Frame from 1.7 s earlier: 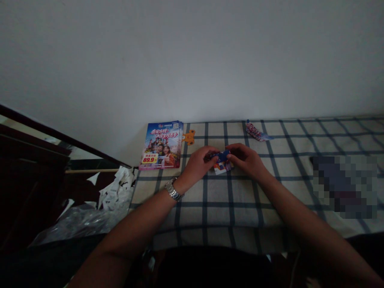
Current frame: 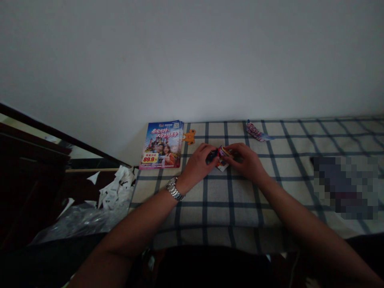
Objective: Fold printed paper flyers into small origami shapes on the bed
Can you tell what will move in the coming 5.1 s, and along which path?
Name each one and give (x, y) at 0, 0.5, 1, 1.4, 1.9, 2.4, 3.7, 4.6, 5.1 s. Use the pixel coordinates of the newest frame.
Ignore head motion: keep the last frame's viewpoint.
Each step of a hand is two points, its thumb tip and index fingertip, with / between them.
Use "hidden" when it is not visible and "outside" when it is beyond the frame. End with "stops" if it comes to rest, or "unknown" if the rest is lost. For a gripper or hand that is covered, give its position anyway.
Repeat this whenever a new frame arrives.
right hand: (225, 158)/(224, 150) (224, 161)/(220, 152) (225, 160)/(219, 151) (227, 159)/(219, 152) (227, 158)/(219, 153) (224, 161)/(217, 155) (228, 155)/(225, 152) (229, 158)/(226, 152) (230, 158)/(228, 153)

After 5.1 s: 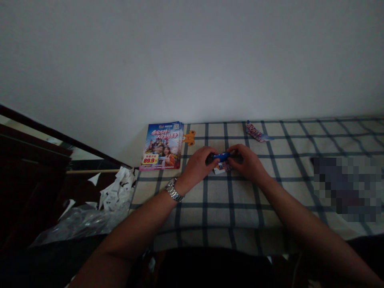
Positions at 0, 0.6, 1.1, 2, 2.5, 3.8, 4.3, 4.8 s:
right hand: (230, 159)/(228, 153) (228, 156)/(228, 155) (230, 153)/(230, 154) (231, 153)/(231, 156) (231, 152)/(231, 154) (232, 150)/(232, 152) stops

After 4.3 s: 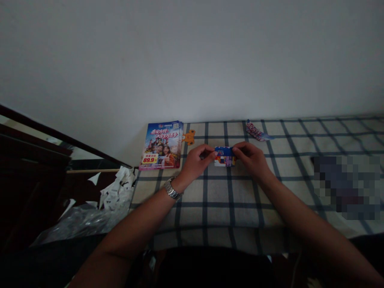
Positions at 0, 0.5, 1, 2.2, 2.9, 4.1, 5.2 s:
right hand: (233, 149)/(233, 151) (234, 149)/(234, 150) (234, 148)/(234, 150) (237, 146)/(237, 148) (237, 146)/(237, 148) (227, 155)/(226, 155) (227, 158)/(225, 152)

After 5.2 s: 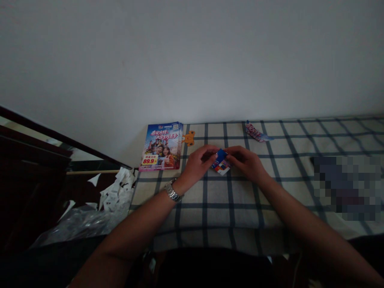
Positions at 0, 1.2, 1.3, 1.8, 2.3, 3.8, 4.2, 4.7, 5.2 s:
right hand: (227, 159)/(225, 153) (226, 161)/(222, 158) (226, 161)/(221, 159) (228, 155)/(227, 157) (227, 156)/(228, 160) (226, 159)/(224, 161) (226, 158)/(224, 160) (228, 157)/(226, 162) (224, 161)/(222, 158)

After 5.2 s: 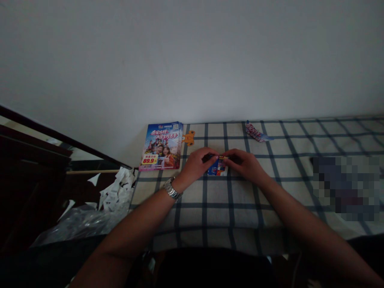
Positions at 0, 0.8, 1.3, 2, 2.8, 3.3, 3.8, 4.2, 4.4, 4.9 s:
small folded printed flyer: (218, 166) (220, 160) (220, 160) (220, 161) (222, 159) (221, 157) (220, 154) (219, 153) (218, 151) (219, 150)
left hand: (218, 157)/(218, 157) (217, 162)/(216, 154) (217, 160)/(218, 153) (217, 160)/(219, 151) (223, 175)/(228, 168) (215, 166)/(225, 163) (215, 166)/(222, 160) (218, 167)/(223, 156) (216, 164)/(219, 154) (216, 164)/(218, 153)

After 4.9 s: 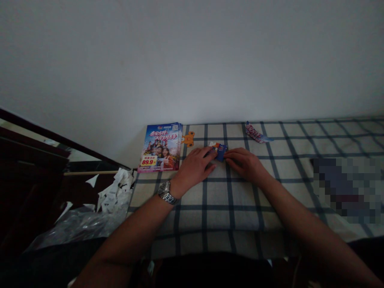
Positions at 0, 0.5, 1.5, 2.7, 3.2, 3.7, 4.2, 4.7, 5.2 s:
small folded printed flyer: (219, 151) (220, 158) (220, 159) stops
left hand: (216, 166)/(218, 154) (215, 167)/(223, 159) (219, 170)/(221, 161) (216, 164)/(214, 163) (215, 160)/(213, 160) (215, 159)/(212, 160) (216, 159)/(212, 160) (216, 159)/(215, 158) (215, 157)/(217, 153)
right hand: (228, 161)/(222, 158) (228, 162)/(222, 161) (226, 166)/(221, 164) (227, 161)/(226, 162) (227, 158)/(228, 161) (226, 157)/(225, 158) (220, 162)/(219, 150) (220, 162)/(222, 151) (221, 160)/(223, 148)

